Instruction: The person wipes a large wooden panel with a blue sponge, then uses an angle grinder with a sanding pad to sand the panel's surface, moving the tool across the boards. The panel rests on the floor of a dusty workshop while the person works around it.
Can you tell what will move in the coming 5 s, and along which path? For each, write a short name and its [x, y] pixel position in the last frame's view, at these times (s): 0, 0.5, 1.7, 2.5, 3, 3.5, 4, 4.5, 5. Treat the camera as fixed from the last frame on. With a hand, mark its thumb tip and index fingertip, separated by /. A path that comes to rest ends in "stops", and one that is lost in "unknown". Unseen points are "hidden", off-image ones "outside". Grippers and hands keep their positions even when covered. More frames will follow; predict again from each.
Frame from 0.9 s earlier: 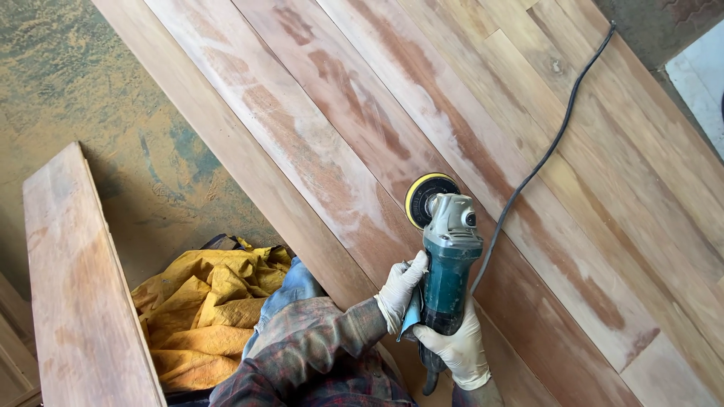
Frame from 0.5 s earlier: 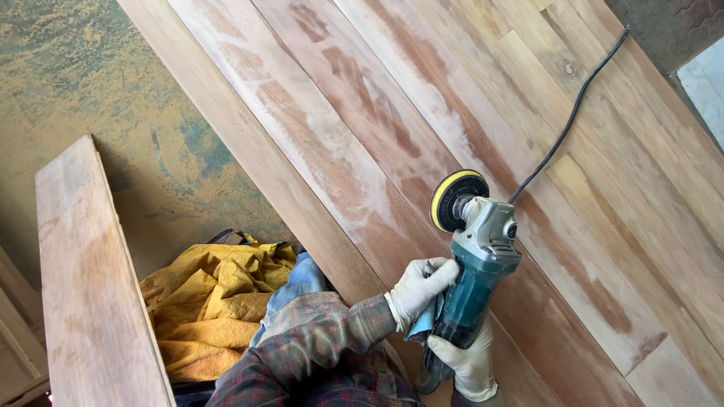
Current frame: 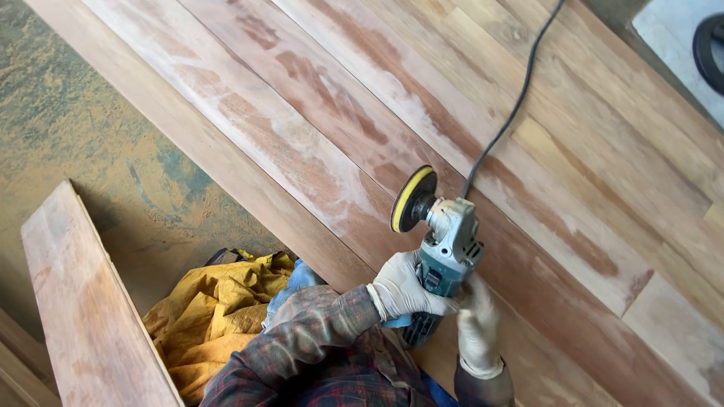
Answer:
teal angle grinder with sanding pad: [445, 258] [460, 270] [449, 242] [436, 218] [416, 199] [389, 175] [351, 138] [326, 113] [371, 161]
blue sponge: [397, 321] hidden [449, 312] [434, 277] [410, 256] [385, 230] [349, 190] [326, 165] [365, 214]
left hand: [454, 314]/[453, 273] [470, 315]/[446, 274] [486, 274]/[473, 265] [463, 243]/[451, 234] [439, 224]/[431, 217] [412, 195]/[405, 193] [372, 154]/[368, 154] [346, 129]/[344, 131] [390, 180]/[386, 179]
right hand: [460, 309]/[457, 264] [448, 289]/[462, 274] [462, 305]/[473, 286] [439, 277]/[453, 260] [419, 260]/[429, 241] [396, 234]/[406, 215] [358, 193]/[372, 176] [333, 167]/[350, 150] [373, 217]/[388, 200]

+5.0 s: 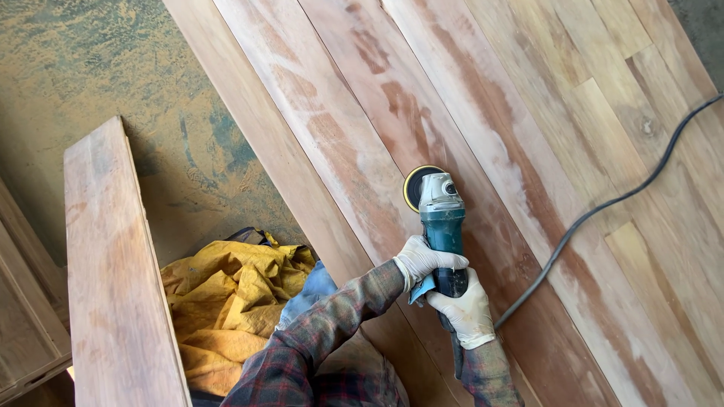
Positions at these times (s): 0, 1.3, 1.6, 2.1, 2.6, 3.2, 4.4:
teal angle grinder with sanding pad: [442, 226] [535, 395] [529, 389] [517, 360] [505, 330] [484, 300] [428, 209]
blue sponge: [422, 289] outside outside outside [490, 406] [470, 372] [414, 271]
left hand: [463, 262]/[455, 253] outside outside outside/[527, 390] [535, 379]/[517, 356] [512, 342]/[498, 324] [450, 240]/[442, 233]
right hand: [429, 291]/[448, 271] outside outside outside/[517, 401] [492, 400]/[507, 366] [472, 369]/[487, 337] [419, 274]/[434, 251]

